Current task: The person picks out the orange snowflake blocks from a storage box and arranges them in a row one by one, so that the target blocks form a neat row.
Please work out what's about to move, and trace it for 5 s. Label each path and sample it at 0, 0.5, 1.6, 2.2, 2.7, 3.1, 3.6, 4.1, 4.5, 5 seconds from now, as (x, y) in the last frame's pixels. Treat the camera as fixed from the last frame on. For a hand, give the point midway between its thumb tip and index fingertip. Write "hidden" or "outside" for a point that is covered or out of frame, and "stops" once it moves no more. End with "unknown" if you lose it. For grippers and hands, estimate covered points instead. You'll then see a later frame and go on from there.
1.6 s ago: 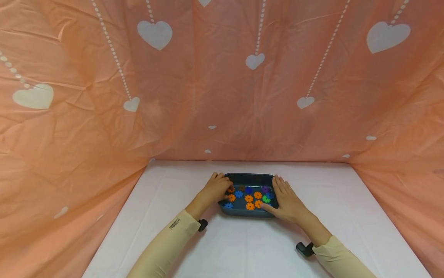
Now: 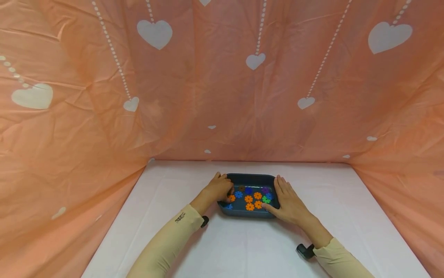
orange snowflake block: (232, 198) (233, 192) (208, 188) (209, 195) stops
left hand: (228, 200) (229, 194) (203, 192) (204, 198) (204, 198) (207, 192) (220, 183) (228, 188) (228, 191) (228, 192)

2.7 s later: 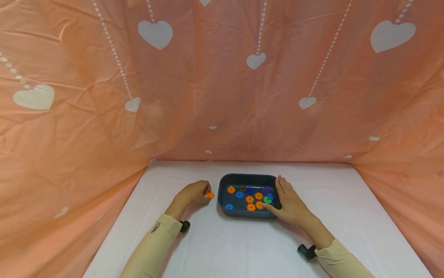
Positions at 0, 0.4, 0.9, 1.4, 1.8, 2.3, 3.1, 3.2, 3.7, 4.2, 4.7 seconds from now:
orange snowflake block: (231, 189) (231, 189) (231, 189) (231, 189) (231, 189) (231, 191) (232, 192) (233, 192) (231, 184) (221, 180) (210, 185)
left hand: (206, 198) (208, 192) (221, 183) (229, 189) (230, 191) (229, 192) (228, 195) (229, 194) (228, 186) (218, 183) (206, 188)

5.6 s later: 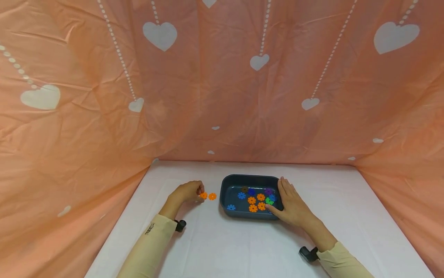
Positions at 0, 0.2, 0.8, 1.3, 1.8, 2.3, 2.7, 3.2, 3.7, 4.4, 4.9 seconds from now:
orange snowflake block: (252, 200) (252, 200) (252, 200) (252, 200) (252, 200) (252, 200) (252, 200) (252, 201) (252, 201) (242, 189) (227, 185)
left hand: (200, 198) (200, 198) (204, 192) (221, 185) (237, 191) (246, 196) (250, 200) (250, 202) (249, 202) (239, 191) (224, 187)

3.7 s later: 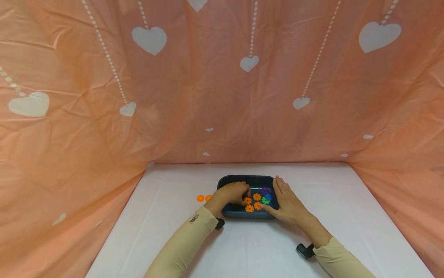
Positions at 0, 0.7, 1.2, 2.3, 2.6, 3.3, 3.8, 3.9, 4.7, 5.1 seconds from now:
orange snowflake block: (248, 201) (237, 190) (222, 186) (194, 194) (192, 197) stops
left hand: (245, 202) (234, 192) (219, 188) (191, 196) (189, 199) (189, 200) (202, 189) (205, 188) (238, 197) (245, 203)

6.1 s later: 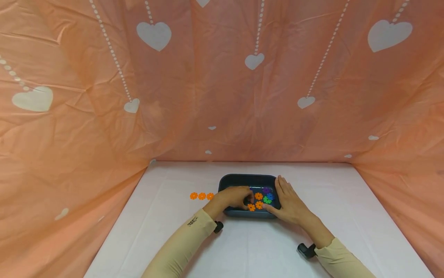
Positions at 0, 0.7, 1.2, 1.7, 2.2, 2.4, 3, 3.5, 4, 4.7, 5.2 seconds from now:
orange snowflake block: (251, 207) (242, 195) (228, 187) (212, 185) (197, 188) (192, 191) (185, 195) stops
left hand: (248, 208) (238, 197) (224, 190) (208, 188) (194, 192) (189, 194) (181, 198) (182, 197) (190, 188) (224, 184) (242, 193)

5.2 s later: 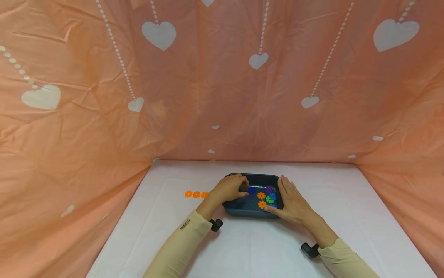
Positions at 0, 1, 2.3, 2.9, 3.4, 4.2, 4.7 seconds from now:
orange snowflake block: (262, 205) (263, 204) (249, 192) (230, 184) (213, 183) (186, 189) (180, 192)
left hand: (245, 192) (260, 205) (246, 194) (227, 187) (209, 186) (183, 192) (177, 195)

